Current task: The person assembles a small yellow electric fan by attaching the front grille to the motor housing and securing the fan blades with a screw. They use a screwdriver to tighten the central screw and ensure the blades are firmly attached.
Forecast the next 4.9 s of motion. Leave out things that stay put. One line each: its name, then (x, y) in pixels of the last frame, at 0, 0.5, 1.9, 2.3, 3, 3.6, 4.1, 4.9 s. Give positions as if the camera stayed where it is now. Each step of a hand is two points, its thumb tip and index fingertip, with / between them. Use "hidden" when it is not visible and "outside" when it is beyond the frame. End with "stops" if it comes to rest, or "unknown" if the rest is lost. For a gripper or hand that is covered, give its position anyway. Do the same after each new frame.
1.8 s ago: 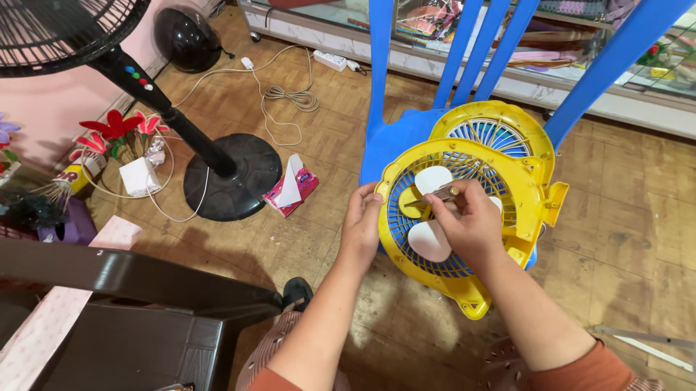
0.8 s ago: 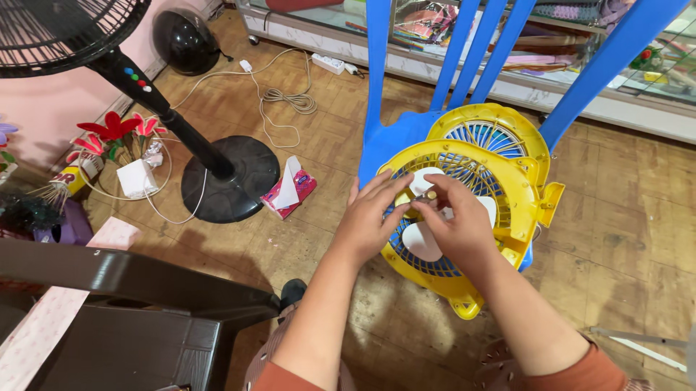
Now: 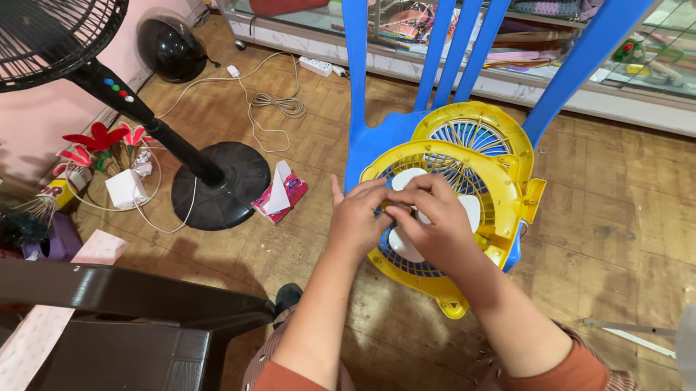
yellow fan housing with white blades: (444, 218) (441, 222) (413, 216) (412, 189) (419, 172) (421, 164) (420, 152) (425, 210)
yellow front grille with white spokes: (473, 139) (473, 139) (539, 124) (614, 156) (559, 184) (507, 229) (537, 225) (537, 225)
small clear-handled screwdriver: (391, 204) (389, 203) (361, 175) (356, 161) (367, 148) (370, 140) (369, 144) (387, 177)
blue plastic chair: (435, 103) (435, 103) (435, 103) (435, 103) (435, 103) (435, 103) (450, 88) (437, 127)
left hand: (396, 212)/(394, 196) (395, 211)/(389, 196) (372, 185)/(364, 176) (371, 170)/(362, 163) (380, 155)/(371, 148) (385, 149)/(376, 143) (383, 152)/(372, 145) (391, 189)/(383, 174)
right hand: (396, 209)/(396, 195) (400, 207)/(395, 192) (587, 173)/(602, 157) (653, 206)/(672, 196) (591, 217)/(597, 211) (529, 238)/(536, 244) (532, 130)/(536, 125) (518, 256)/(519, 277)

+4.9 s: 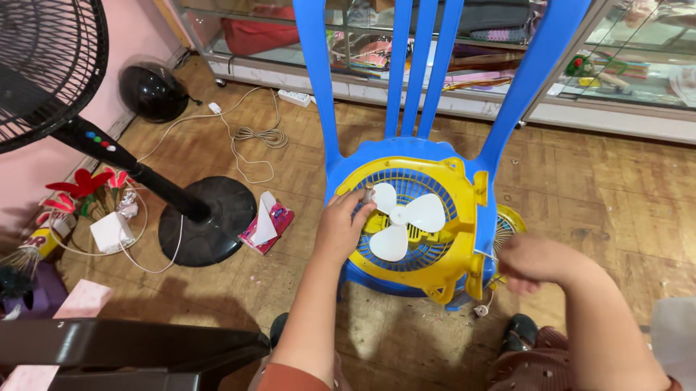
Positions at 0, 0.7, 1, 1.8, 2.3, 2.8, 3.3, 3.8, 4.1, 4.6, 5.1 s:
yellow fan housing with white blades: (407, 223) (417, 230) (427, 241) (429, 243) (431, 260) stops
small clear-handled screwdriver: (369, 197) (377, 199) (390, 209) (404, 214) (413, 210) (410, 225) (408, 225) (408, 223) (404, 223) (400, 219) (397, 223)
blue plastic chair: (408, 147) (408, 161) (417, 173) stops
left hand: (374, 207)/(365, 194) (383, 209)/(375, 195) (393, 224)/(387, 208) (366, 216)/(362, 199) (368, 220)/(371, 200) (371, 226)/(369, 203) (373, 226)/(371, 204) (374, 226)/(369, 204) (375, 226)/(369, 201) (397, 238)/(395, 225) (397, 240)/(397, 228)
right hand: (501, 257)/(505, 277) (428, 346)/(423, 322) outside (414, 203)/(419, 201) (417, 205)/(424, 199) (414, 217)/(427, 211) (407, 220)/(424, 213) (401, 223)/(416, 213) (395, 226)/(410, 213) (390, 228)/(393, 210) (393, 232)/(390, 212)

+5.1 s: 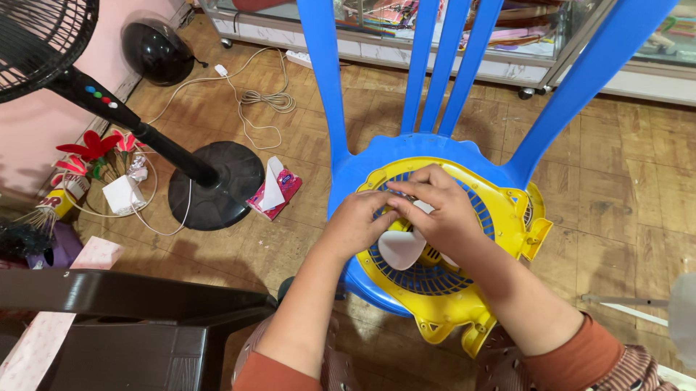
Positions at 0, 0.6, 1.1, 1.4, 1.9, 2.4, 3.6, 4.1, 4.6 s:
small clear-handled screwdriver: (398, 197) (398, 197) (407, 182) (428, 183) (461, 185) (443, 192) (472, 204) (695, 181) outside
left hand: (397, 214)/(398, 202) (404, 218)/(395, 192) (372, 211)/(390, 188) (373, 196)/(368, 172) (376, 206)/(368, 178) (371, 209)/(363, 183) (425, 195)/(430, 197) (611, 153)/(608, 158) outside
right hand: (393, 206)/(391, 185) (394, 207)/(389, 186) (409, 190)/(403, 170) (433, 179)/(424, 166) (397, 228)/(401, 231) (393, 229)/(392, 231) (445, 204)/(439, 185) (691, 139)/(671, 128) outside

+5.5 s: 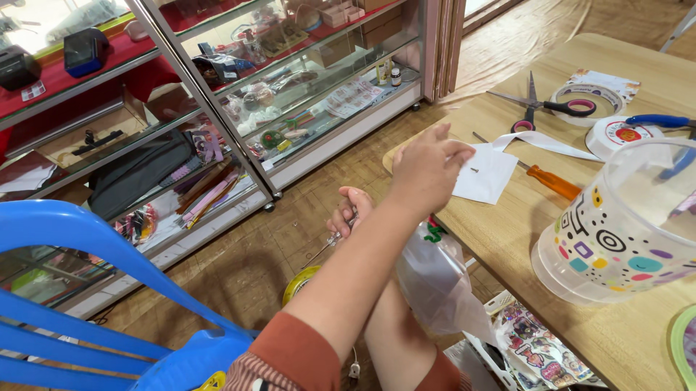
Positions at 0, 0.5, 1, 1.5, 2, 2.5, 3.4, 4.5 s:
yellow fan housing with white blades: (212, 384) (212, 384) (212, 384) (212, 384) outside outside outside outside
small clear-handled screwdriver: (338, 234) (342, 220) (298, 262) (250, 309) outside outside outside outside
left hand: (468, 154)/(470, 150) (466, 173)/(465, 167) (392, 176)/(396, 155) outside outside outside outside outside
right hand: (352, 192)/(344, 192) (346, 191)/(339, 190) (321, 204)/(312, 198) (238, 291)/(226, 281) outside outside outside outside

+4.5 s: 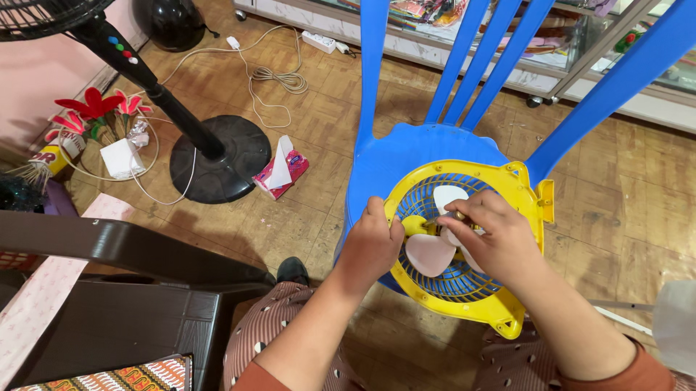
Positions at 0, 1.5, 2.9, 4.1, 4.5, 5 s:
yellow fan housing with white blades: (462, 239) (449, 228) (455, 226) (453, 227) (447, 230) (456, 224)
small clear-handled screwdriver: (449, 216) (443, 198) (443, 187) (441, 197) (429, 206) (433, 206)
left hand: (398, 220)/(383, 210) (433, 215)/(433, 194) (439, 201)/(438, 190) (438, 204)/(439, 193) (430, 214)/(424, 201) (430, 255)/(431, 239)
right hand: (442, 224)/(451, 209) (442, 208)/(434, 190) (439, 194)/(442, 176) (433, 201)/(433, 181) (433, 202)/(427, 182) (432, 215)/(426, 197)

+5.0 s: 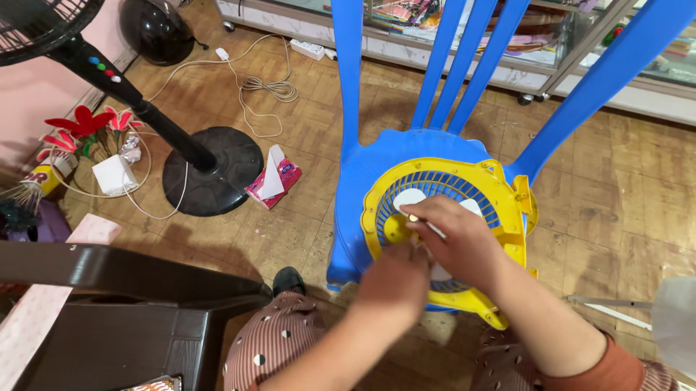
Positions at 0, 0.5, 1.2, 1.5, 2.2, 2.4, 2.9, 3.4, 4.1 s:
small clear-handled screwdriver: (413, 220) (420, 209) (428, 200) (416, 207) (417, 211) (418, 208) (416, 209) (420, 209) (421, 209)
left hand: (416, 268)/(417, 252) (417, 217)/(419, 183) (418, 212)/(419, 201) (411, 217)/(413, 204) (417, 219)/(415, 209) stops
right hand: (413, 229)/(406, 212) (426, 214)/(417, 194) (418, 206)/(429, 185) (416, 215)/(413, 192) (410, 218)/(410, 195) (414, 216)/(415, 193) (416, 217)/(414, 193) stops

